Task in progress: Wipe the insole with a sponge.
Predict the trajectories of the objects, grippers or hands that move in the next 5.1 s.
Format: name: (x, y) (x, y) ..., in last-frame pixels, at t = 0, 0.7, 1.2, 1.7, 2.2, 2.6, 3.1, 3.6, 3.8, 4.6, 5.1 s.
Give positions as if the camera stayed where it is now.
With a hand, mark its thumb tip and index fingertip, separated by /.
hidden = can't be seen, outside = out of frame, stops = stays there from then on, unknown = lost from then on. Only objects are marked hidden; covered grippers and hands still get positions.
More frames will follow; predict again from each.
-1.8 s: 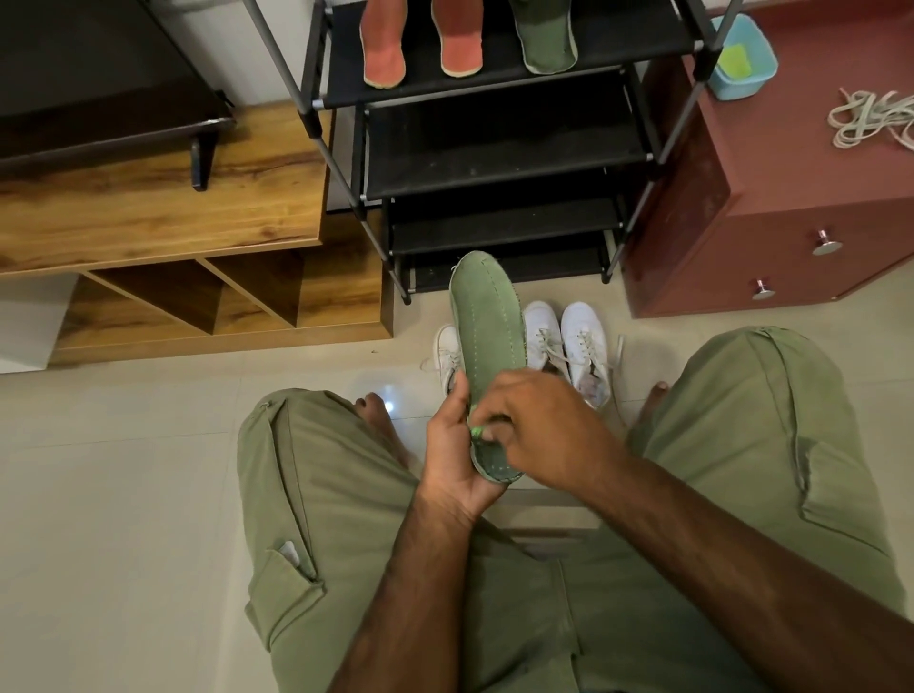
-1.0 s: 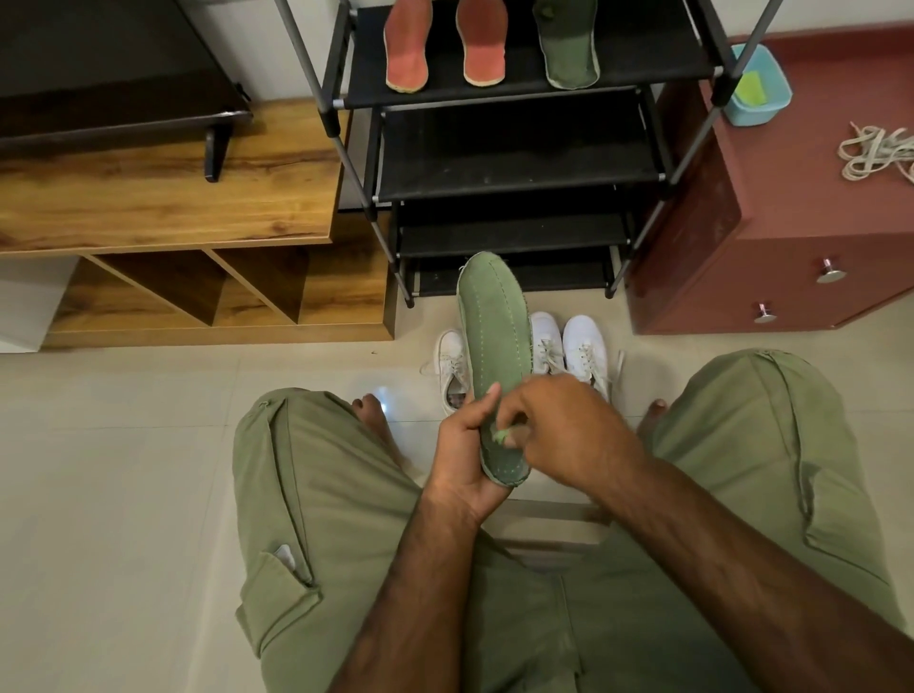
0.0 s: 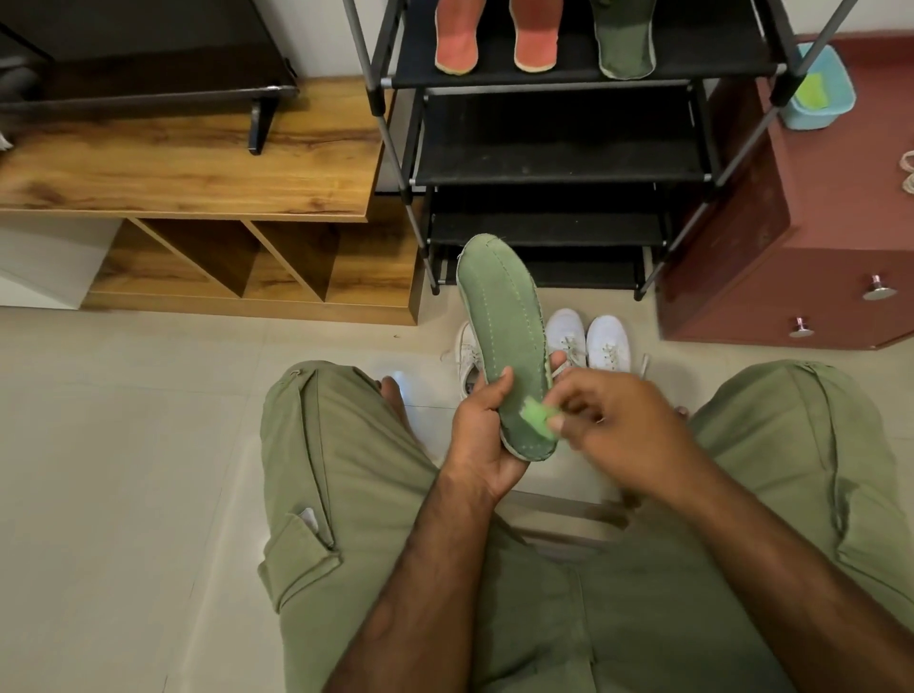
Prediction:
green insole: (508, 343) (506, 326) (480, 318) (515, 314) (522, 318) (514, 312) (509, 331) (569, 323) (560, 333) (590, 345) (597, 342)
thin light green sponge: (538, 416) (563, 393) (560, 403) (565, 388) (569, 408) (558, 405) (577, 391) (539, 341) (524, 367) (517, 369) (512, 365)
left hand: (512, 375)/(536, 365) (559, 398)/(536, 355) (551, 393)/(520, 357) (576, 401)/(540, 364) (565, 386)/(538, 357) (545, 394)/(531, 365) (528, 369)/(528, 360) (520, 403)/(550, 372) (520, 392)/(540, 359) (494, 364)/(545, 355) (498, 367)/(546, 360)
right hand: (548, 417)/(546, 413) (576, 385)/(565, 350) (570, 401)/(572, 376) (577, 383)/(576, 375) (574, 389)/(582, 380) (580, 399)/(579, 389) (584, 408)/(574, 383) (573, 396)/(541, 354) (553, 412)/(530, 354) (516, 390)/(509, 372) (513, 378)/(503, 367)

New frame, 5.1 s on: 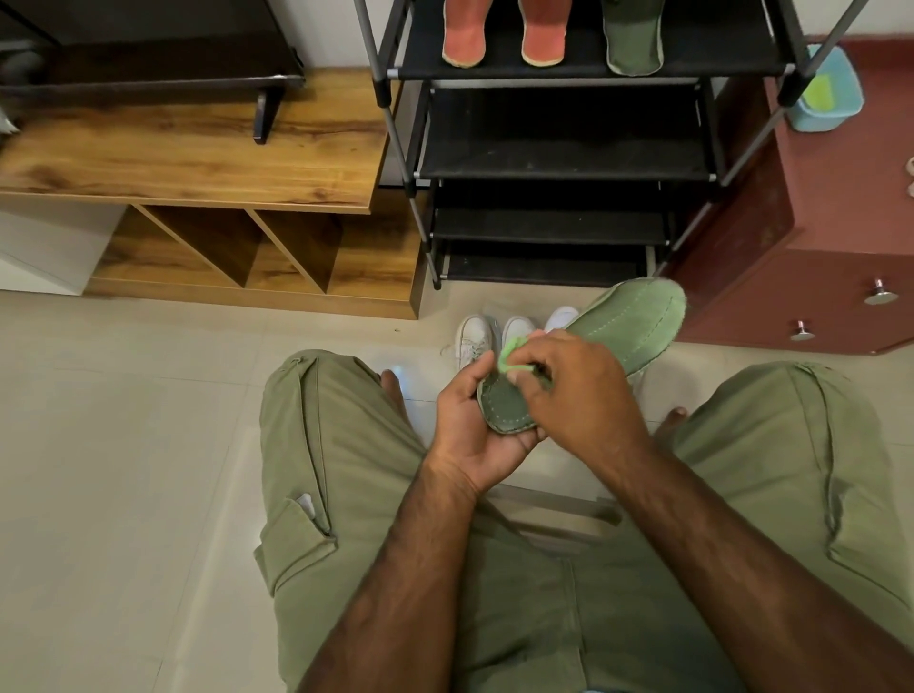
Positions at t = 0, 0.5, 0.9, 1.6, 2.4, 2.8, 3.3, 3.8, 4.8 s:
green insole: (597, 337) (583, 345) (580, 337) (563, 336) (556, 332) (569, 333) (550, 357) (559, 334) (527, 374)
thin light green sponge: (511, 357) (483, 390) (507, 369) (516, 378) (523, 382) (501, 381) (474, 396) (500, 358) (535, 332)
left hand: (497, 360)/(546, 353) (491, 366)/(535, 355) (493, 363)/(534, 349) (486, 369)/(520, 347) (485, 363)/(517, 342) (468, 342)/(523, 328) (432, 362)/(511, 359) (485, 358)/(525, 353) (483, 371)/(533, 358)
right hand: (512, 370)/(502, 360) (486, 406)/(474, 394) (504, 385)/(497, 372) (515, 392)/(507, 383) (524, 395)/(511, 386) (498, 394)/(492, 381) (469, 413)/(459, 400) (508, 375)/(490, 363) (547, 352)/(527, 341)

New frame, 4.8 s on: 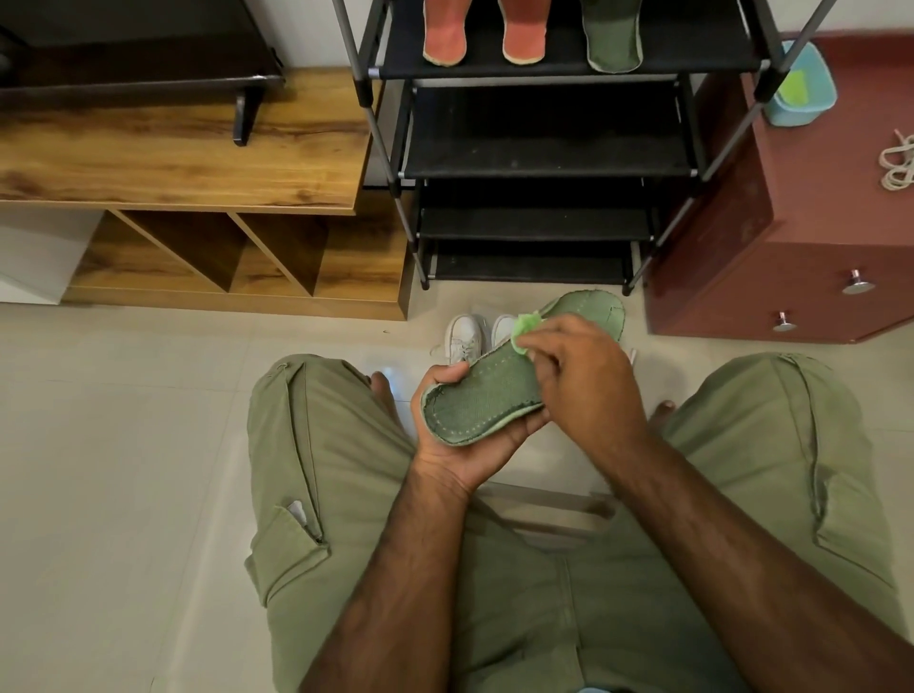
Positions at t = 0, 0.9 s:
green insole: (517, 372) (525, 349)
thin light green sponge: (524, 330) (512, 375)
left hand: (473, 370)/(522, 356) (476, 373)/(506, 344)
right hand: (536, 350)/(516, 339) (536, 410)/(509, 395)

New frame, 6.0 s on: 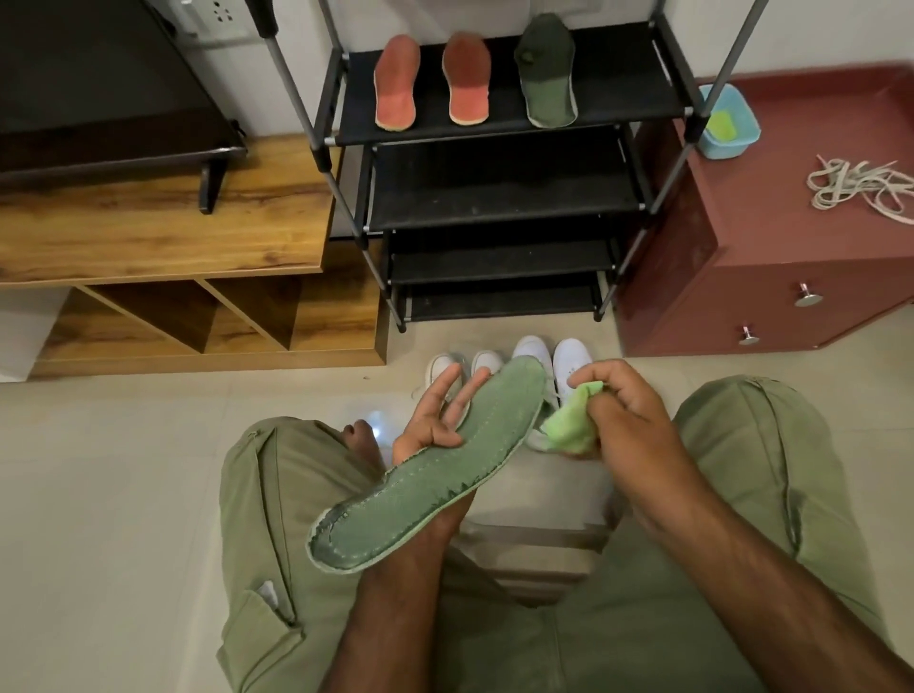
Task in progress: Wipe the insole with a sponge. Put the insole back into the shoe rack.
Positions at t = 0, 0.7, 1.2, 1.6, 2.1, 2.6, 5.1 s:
green insole: (440, 474) (633, 251) (625, 65) (615, 67) stops
thin light green sponge: (571, 420) (679, 344) (668, 101) (648, 120) (597, 247) (596, 312) (730, 110)
left hand: (476, 422)/(487, 395) (532, 212)/(533, 230) (553, 279)/(548, 296) (548, 264)/(554, 264) (614, 238)/(607, 201) (573, 307)/(580, 302) (744, 88)/(748, 103)
right hand: (595, 400)/(564, 385) (651, 268)/(627, 281) (638, 62)/(650, 66) (647, 58)/(648, 80) (618, 243)/(618, 197) (605, 314)/(616, 269) (732, 118)/(726, 110)

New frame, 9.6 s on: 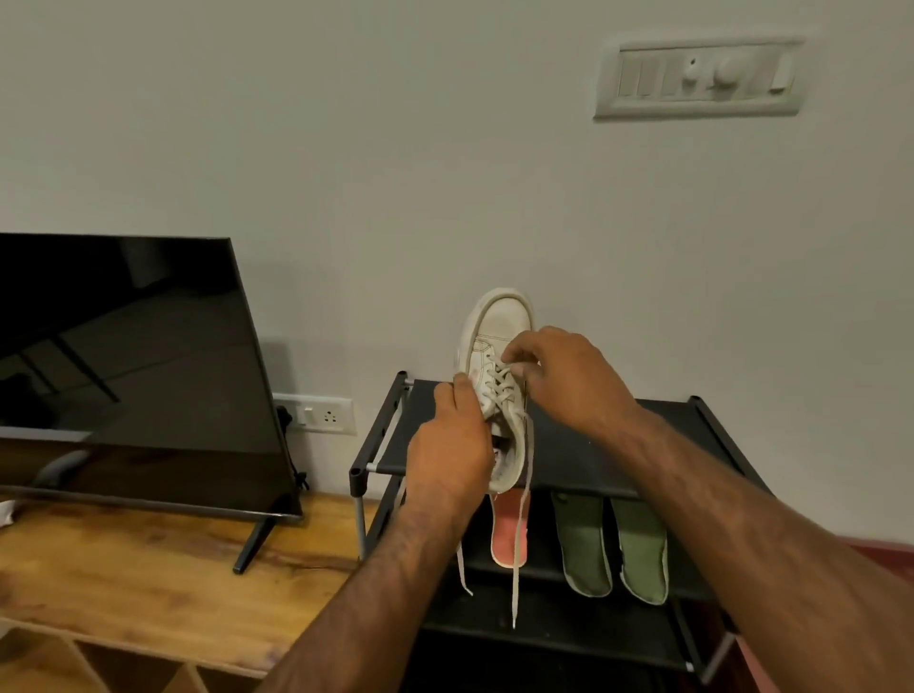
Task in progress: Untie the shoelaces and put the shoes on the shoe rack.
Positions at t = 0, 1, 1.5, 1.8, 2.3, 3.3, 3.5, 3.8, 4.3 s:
off-white lace-up sneaker: (496, 383) (498, 464) (499, 476) (500, 476) (500, 474) (493, 484) stops
left hand: (477, 416)/(457, 370) (481, 434)/(492, 423) (475, 429)/(479, 430) (475, 428)/(479, 431) (494, 480)/(492, 446) (474, 463)/(480, 462) (487, 479)/(487, 469) (493, 506)/(493, 478) (488, 489)/(481, 472)
right hand: (516, 362)/(504, 357) (511, 433)/(506, 427) (521, 426)/(514, 426) (509, 440)/(499, 441) (511, 435)/(519, 441) (504, 475)/(513, 471) (508, 465)/(513, 464) (501, 468)/(511, 467) (512, 463)/(508, 464)

